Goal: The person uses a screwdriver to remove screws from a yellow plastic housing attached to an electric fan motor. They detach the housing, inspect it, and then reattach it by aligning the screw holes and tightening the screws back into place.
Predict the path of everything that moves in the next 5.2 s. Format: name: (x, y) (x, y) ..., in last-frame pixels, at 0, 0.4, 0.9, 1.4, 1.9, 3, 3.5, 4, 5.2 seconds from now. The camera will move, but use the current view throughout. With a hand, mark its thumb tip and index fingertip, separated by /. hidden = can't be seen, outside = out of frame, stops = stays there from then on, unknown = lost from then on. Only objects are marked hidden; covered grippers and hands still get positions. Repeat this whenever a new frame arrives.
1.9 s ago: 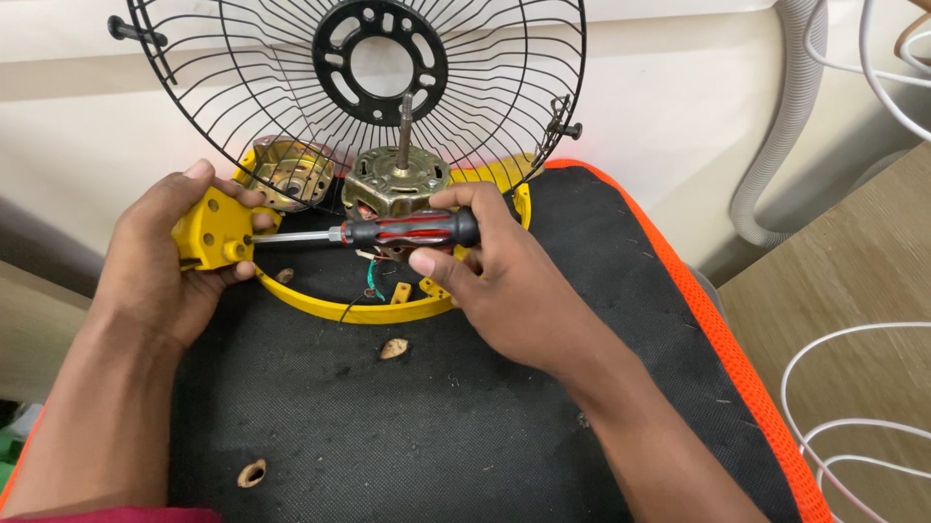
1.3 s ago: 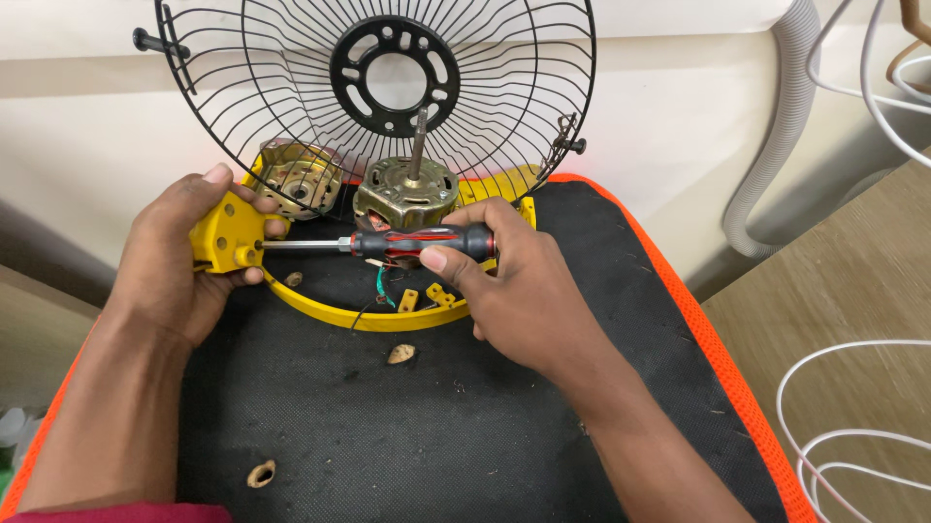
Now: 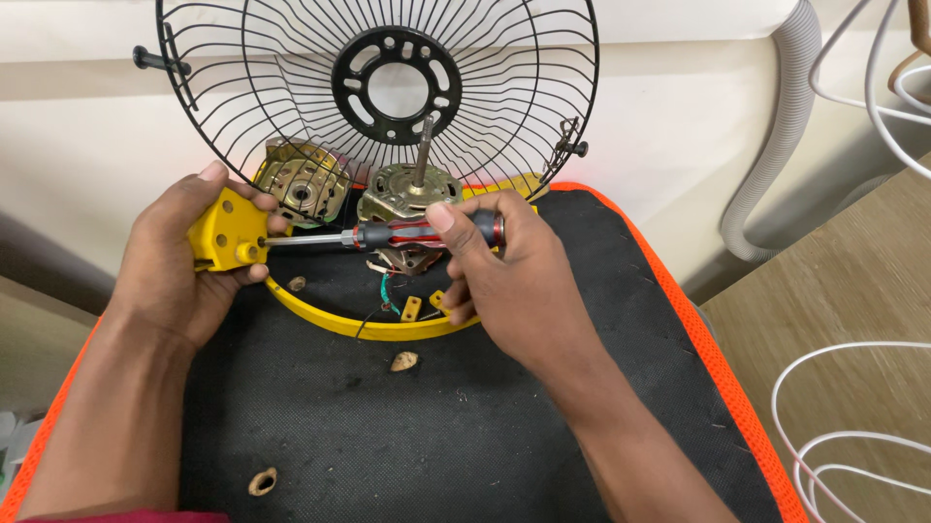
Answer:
yellow plastic housing: (230, 232) (232, 233) (235, 234) (242, 233) (245, 235) (240, 238) (227, 231) (169, 213) (253, 231)
black and red screwdriver: (383, 235) (385, 236) (386, 240) (390, 241) (387, 252) (392, 248) (388, 245) (384, 236) (381, 254)
left hand: (212, 168)/(241, 186) (214, 166)/(244, 187) (222, 168)/(256, 191) (230, 169)/(262, 192) (233, 169)/(264, 190) (225, 171)/(257, 191) (198, 163)/(234, 183) (119, 150)/(159, 170) (237, 160)/(268, 185)
right hand: (438, 223)/(454, 224) (434, 238)/(453, 239) (433, 241)/(444, 206) (432, 242)/(456, 212) (427, 244)/(449, 214) (442, 243)/(464, 229) (447, 224)/(462, 258) (491, 213)/(476, 245) (438, 250)/(461, 242)

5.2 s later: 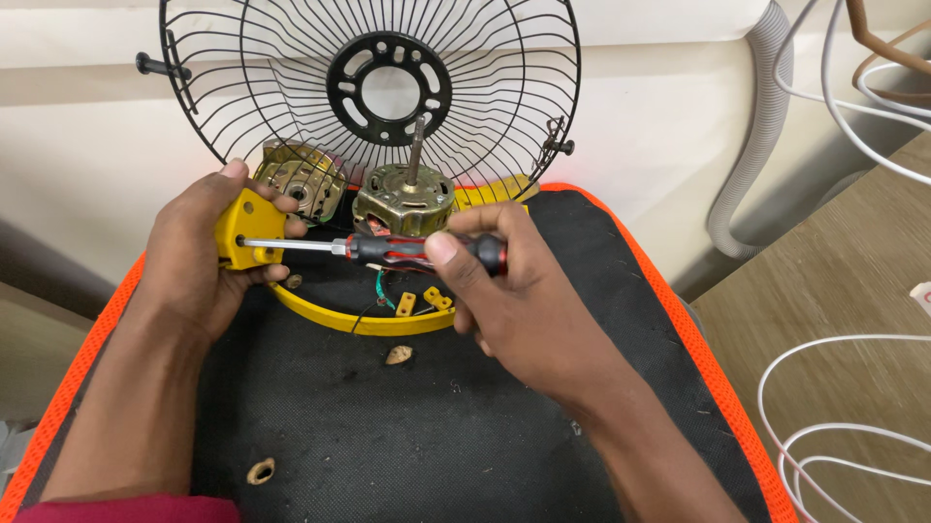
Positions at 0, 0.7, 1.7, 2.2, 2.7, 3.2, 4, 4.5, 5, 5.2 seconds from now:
left hand: (234, 163)/(265, 187) (238, 164)/(266, 188) (250, 169)/(276, 194) (244, 168)/(274, 193) (247, 167)/(275, 191) (244, 167)/(271, 192) (245, 169)/(275, 194) (249, 170)/(278, 197) stops
right hand: (429, 244)/(451, 238) (431, 252)/(451, 226) (451, 231)/(467, 273) (431, 246)/(451, 262) (423, 264)/(443, 260) (418, 263)/(438, 229) (436, 244)/(453, 282) (428, 269)/(452, 262) (430, 246)/(449, 232) (451, 225)/(460, 257)

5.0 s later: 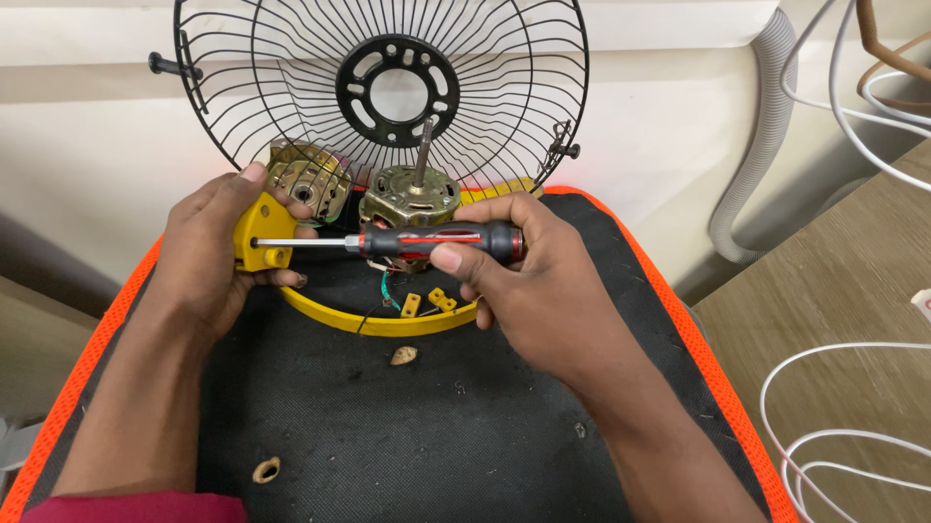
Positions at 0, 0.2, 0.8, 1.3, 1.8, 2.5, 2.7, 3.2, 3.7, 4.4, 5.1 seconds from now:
yellow plastic housing: (263, 234) (268, 235) (257, 227) (225, 218) (231, 218) (271, 240) (264, 237) (269, 240) (274, 243) (264, 239) (260, 239)
black and red screwdriver: (388, 243) (392, 247) (389, 236) (373, 212) (376, 209) (406, 235) (392, 231) (404, 242) (415, 239) (397, 232) (393, 230)
left hand: (255, 167)/(284, 193) (257, 166)/(285, 192) (236, 156)/(269, 184) (186, 149)/(221, 176) (194, 148)/(232, 178) (262, 172)/(293, 195) (254, 166)/(287, 197) (263, 172)/(290, 196) (275, 175)/(297, 200) (259, 168)/(283, 197) (258, 169)/(283, 197)
right hand: (435, 245)/(453, 230) (456, 224)/(464, 256) (464, 209)/(479, 252) (456, 203)/(459, 223) (440, 227)/(450, 211) (464, 236)/(488, 274) (448, 245)/(469, 223) (471, 249)/(483, 246) (492, 225)/(490, 260) (464, 240)/(476, 233) (450, 257)/(461, 222)

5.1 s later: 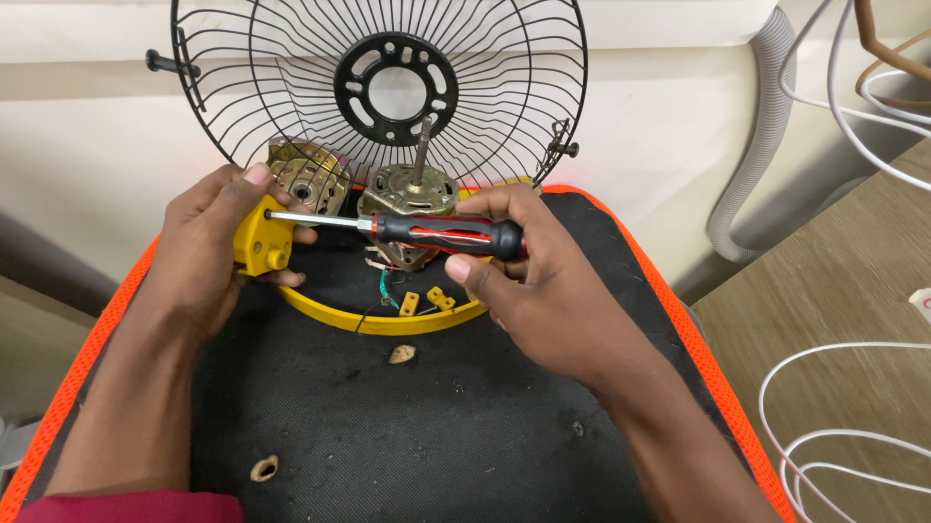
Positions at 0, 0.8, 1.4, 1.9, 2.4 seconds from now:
right hand: (451, 255)/(462, 221) (433, 247)/(449, 236) (426, 263)/(436, 230) (427, 255)/(439, 217) (425, 252)/(443, 221)

